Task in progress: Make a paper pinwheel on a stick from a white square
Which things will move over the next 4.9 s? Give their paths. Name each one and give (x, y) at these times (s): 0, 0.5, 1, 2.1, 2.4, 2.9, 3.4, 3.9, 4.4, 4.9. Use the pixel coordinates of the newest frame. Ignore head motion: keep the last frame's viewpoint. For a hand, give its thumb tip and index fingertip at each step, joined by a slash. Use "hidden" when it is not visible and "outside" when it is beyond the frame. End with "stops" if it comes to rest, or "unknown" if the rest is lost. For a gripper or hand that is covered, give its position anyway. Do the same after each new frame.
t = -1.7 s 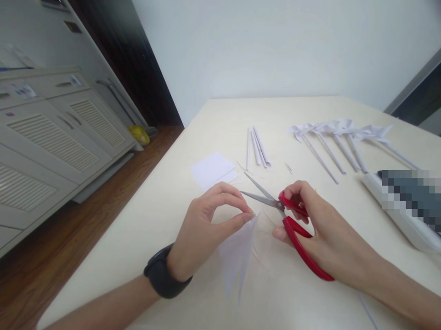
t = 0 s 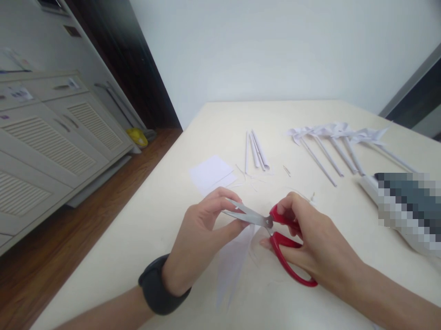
red-handled scissors: (274, 229) (284, 206) (281, 210) (287, 213) stops
white paper square with diagonal slits: (234, 259) (234, 264) (228, 269) (239, 268) (252, 270) (260, 275) (258, 280) (263, 278) (254, 244) (265, 267)
left hand: (248, 219)/(248, 223) (247, 219)/(250, 223) (247, 221)/(250, 225) (243, 216)/(243, 219) (251, 222)/(252, 224) (255, 228)/(252, 225) (256, 236)/(259, 228) (265, 250)/(271, 243) (252, 224)/(247, 221) (262, 241)/(268, 236)
right hand: (269, 241)/(282, 223) (286, 209)/(287, 202) (288, 213)/(282, 207) (291, 214)/(285, 220) (268, 239)/(267, 223) (263, 233)/(262, 227) (272, 229)/(263, 230) (271, 229)/(268, 234) (277, 225)/(276, 221) (277, 224)/(276, 227)

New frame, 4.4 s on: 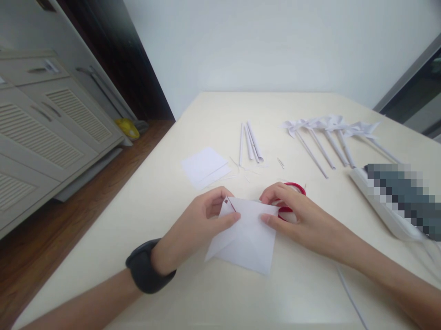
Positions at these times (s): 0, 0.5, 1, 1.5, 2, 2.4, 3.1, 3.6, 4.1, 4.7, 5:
white paper square with diagonal slits: (244, 234) (253, 254) (250, 261) (264, 270) (266, 272) (262, 272) (263, 274) (254, 280) (256, 272) (257, 276) (254, 276)
left hand: (242, 214)/(237, 212) (252, 230)/(257, 225) (250, 228)/(258, 230) (252, 229)/(258, 242) (252, 231)/(258, 247) (254, 230)/(257, 242) (254, 232)/(253, 248) (254, 234)/(253, 249) (252, 230)/(254, 241) (256, 231)/(252, 246) (251, 232)/(248, 246)
right hand: (267, 215)/(267, 211) (267, 214)/(266, 216) (267, 219)/(262, 221) (265, 227)/(256, 230) (267, 229)/(256, 231) (271, 230)/(257, 230) (263, 228)/(258, 232) (260, 232)/(261, 236) (261, 225)/(262, 232) (262, 231)/(265, 236) (260, 229)/(265, 238)

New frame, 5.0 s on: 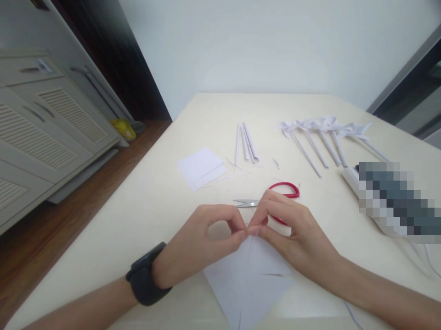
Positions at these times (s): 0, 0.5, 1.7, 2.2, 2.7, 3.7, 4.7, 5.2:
white paper square with diagonal slits: (247, 273) (247, 278) (243, 268) (243, 272) (235, 267) (235, 265) (237, 271) (234, 268)
left hand: (245, 230)/(241, 244) (247, 232)/(241, 245) (247, 231)/(246, 239) (251, 233)/(250, 244) (247, 229)/(248, 237) (246, 231)/(247, 240) (246, 232)/(248, 240) (244, 228)/(243, 236)
right hand: (253, 227)/(257, 236) (255, 228)/(254, 232) (253, 224)/(251, 227) (251, 229)/(254, 232) (250, 229)/(255, 233) (252, 226)/(257, 232) (251, 232)/(255, 234) (252, 229)/(253, 232)

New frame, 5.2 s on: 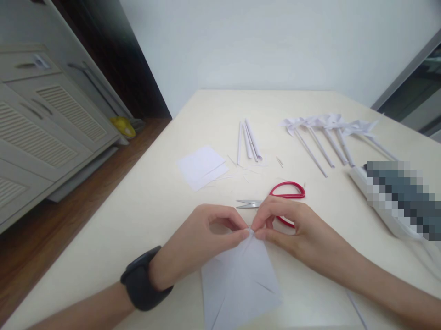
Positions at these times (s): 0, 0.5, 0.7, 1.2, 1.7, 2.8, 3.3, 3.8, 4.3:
white paper square with diagonal slits: (238, 274) (238, 277) (237, 278) (236, 282) (235, 283) (239, 280) (241, 275) (244, 274) (241, 277)
left hand: (248, 231)/(248, 239) (249, 236)/(249, 242) (250, 236)/(248, 244) (248, 240)/(248, 249) (249, 241)/(248, 249) (250, 239)/(250, 248) (250, 229)/(247, 241) (251, 236)/(248, 241) (251, 235)/(251, 244)

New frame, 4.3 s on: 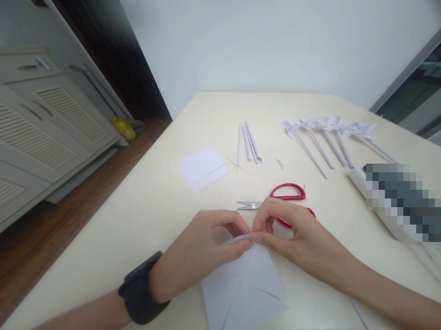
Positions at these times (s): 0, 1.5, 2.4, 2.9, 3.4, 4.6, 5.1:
white paper square with diagonal slits: (242, 280) (241, 283) (268, 285) (261, 278) (261, 279) (261, 275) (263, 274)
left hand: (252, 238)/(251, 246) (251, 234)/(249, 241) (256, 239)/(258, 241) (259, 241)/(259, 242) (258, 243)/(253, 247) (260, 244)/(258, 239) (261, 247)/(255, 244)
right hand: (256, 237)/(259, 237) (259, 235)/(262, 241) (264, 236)/(262, 239) (266, 242)/(261, 244) (261, 241)/(260, 243) (264, 239)/(261, 240) (265, 243)/(259, 242)

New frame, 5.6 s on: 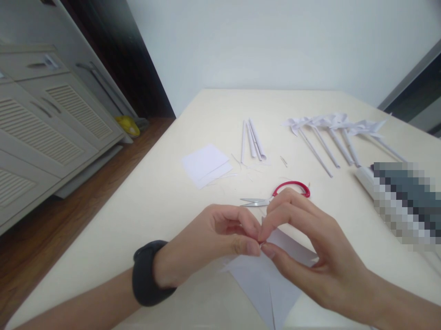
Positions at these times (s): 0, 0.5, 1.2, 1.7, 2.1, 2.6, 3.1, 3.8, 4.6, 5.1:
white paper square with diagonal slits: (268, 270) (267, 272) (269, 273) (270, 281) (271, 282) (269, 280) (267, 277) (272, 291) (279, 262) (281, 261)
left hand: (265, 249)/(254, 246) (267, 255)/(256, 249) (265, 259)/(256, 252) (263, 270)/(254, 260) (263, 264)/(259, 259) (264, 259)/(263, 257) (265, 251)/(265, 251) (266, 265)/(265, 262) (251, 241)/(249, 240) (255, 237)/(254, 239)
right hand: (271, 245)/(266, 245) (272, 246)/(269, 251) (269, 248)/(274, 246) (271, 260)/(274, 253) (270, 260)/(275, 257) (271, 257)/(273, 258) (272, 251)/(273, 248) (274, 261)/(274, 253) unknown

